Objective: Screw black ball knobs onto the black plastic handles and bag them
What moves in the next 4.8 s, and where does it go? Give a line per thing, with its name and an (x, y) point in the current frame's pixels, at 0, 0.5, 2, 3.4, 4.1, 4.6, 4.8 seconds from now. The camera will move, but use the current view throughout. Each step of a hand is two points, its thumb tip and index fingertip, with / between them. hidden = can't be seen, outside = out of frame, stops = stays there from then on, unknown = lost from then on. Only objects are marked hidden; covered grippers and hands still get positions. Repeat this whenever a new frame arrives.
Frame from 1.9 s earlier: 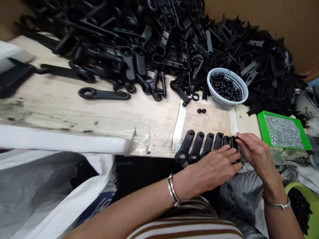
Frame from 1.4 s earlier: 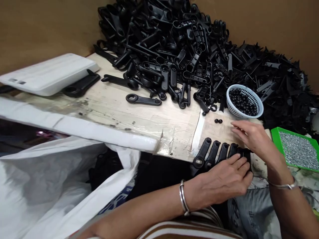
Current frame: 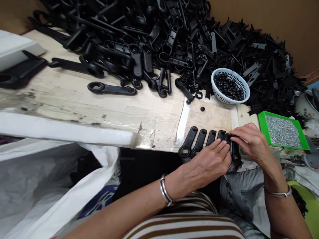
black ball knob: (202, 109) (202, 109) (228, 132) (225, 133) (222, 134) (225, 131) (225, 131)
right hand: (233, 138)/(228, 134) (230, 138)/(227, 135) (228, 134)/(231, 130) (227, 133)/(224, 130) (224, 134)/(223, 136) (238, 133)/(235, 129) (233, 133)/(230, 129)

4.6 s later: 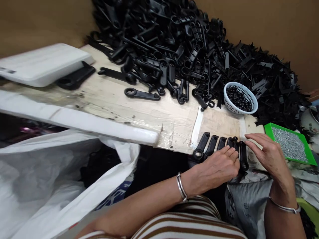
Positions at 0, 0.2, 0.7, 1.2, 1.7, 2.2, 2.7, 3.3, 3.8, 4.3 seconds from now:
black ball knob: (202, 110) (202, 110) (202, 110) (202, 110) (213, 112) (235, 131) (231, 138) (237, 135) (223, 138) (222, 138)
left hand: (234, 164)/(234, 163) (232, 164)/(234, 160) (229, 162)/(230, 157) (223, 164)/(225, 157) (221, 162)/(225, 155) stops
right hand: (246, 141)/(243, 136) (241, 140)/(238, 136) (233, 140)/(229, 140) (218, 121)/(213, 119) (212, 115)/(210, 111) (235, 134)/(231, 128) (233, 139)/(229, 135) (238, 136)/(234, 132) (227, 140)/(221, 136) (227, 139)/(222, 135)

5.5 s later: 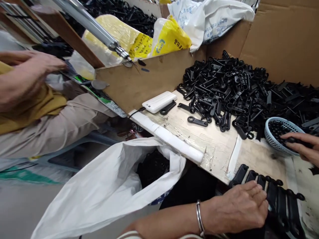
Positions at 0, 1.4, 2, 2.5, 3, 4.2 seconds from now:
handful of black ball knobs: (291, 140) (258, 156) stops
black ball knob: hidden hidden hidden hidden (261, 173) (252, 172)
right hand: (285, 142)/(279, 136) (251, 146)/(252, 152) (229, 123)/(229, 124) (261, 155)/(254, 154) (264, 174)/(261, 169) (260, 175)/(254, 173)

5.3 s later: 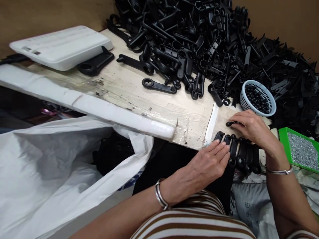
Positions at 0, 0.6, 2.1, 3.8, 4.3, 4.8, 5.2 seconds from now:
black ball knob: (229, 124) (227, 130) (221, 137) (224, 133) stops
handful of small silver screws: hidden hidden hidden hidden (293, 153) (303, 157) (253, 166)
right hand: (232, 123)/(228, 122) (230, 131)/(229, 131) (233, 137)/(224, 143) (286, 152)/(281, 150) (294, 152)/(292, 152) (299, 156)/(298, 157) (260, 170)/(253, 167)

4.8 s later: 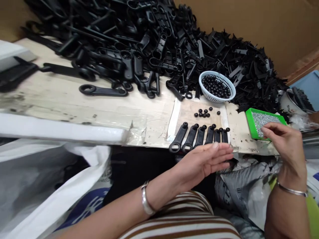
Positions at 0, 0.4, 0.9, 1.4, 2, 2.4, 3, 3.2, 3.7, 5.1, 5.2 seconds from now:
handful of small silver screws: (263, 129) (213, 148) (211, 150) (211, 159) (210, 162) (210, 163) (210, 164) (209, 164) (209, 164) (205, 157) (205, 158)
small silver screw: hidden hidden (227, 142) (235, 131) (229, 125) (226, 126) hidden hidden hidden hidden hidden
small silver screw: hidden hidden hidden hidden hidden hidden hidden hidden hidden (212, 156) (221, 148)
left hand: (221, 144)/(230, 148) (207, 135)/(219, 137) (207, 137)/(218, 139) (212, 148)/(220, 149) (213, 150)/(220, 151) (213, 153)/(220, 153) (214, 153)/(220, 153) (214, 153)/(219, 153) (213, 153)/(219, 154) (200, 141)/(213, 146) (201, 142)/(213, 147)
right hand: (259, 129)/(260, 131) (219, 151)/(210, 149) (230, 145)/(228, 140) (237, 133)/(233, 130) (234, 130)/(228, 126) (235, 132)/(225, 125) (220, 132)/(219, 130) (219, 132)/(219, 135) (220, 133)/(221, 139) (219, 161)/(213, 159) (226, 154)/(222, 151)

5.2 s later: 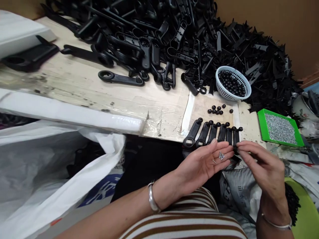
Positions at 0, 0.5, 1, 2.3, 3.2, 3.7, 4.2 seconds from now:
small silver screw: (236, 147) (234, 125) (228, 123) hidden hidden hidden hidden
small silver screw: hidden hidden hidden (223, 152) (242, 139) (236, 127) hidden
left hand: (218, 139)/(229, 145) (218, 143)/(229, 146) (215, 139)/(228, 143) (215, 133)/(228, 142) (218, 136)/(230, 144) (217, 135)/(229, 142) (214, 133)/(227, 139)
right hand: (240, 153)/(238, 150) (236, 126)/(234, 125) (230, 124)/(227, 123) (227, 152)/(223, 151) (244, 139)/(242, 141) (238, 128)/(236, 129) (231, 152)/(224, 146)

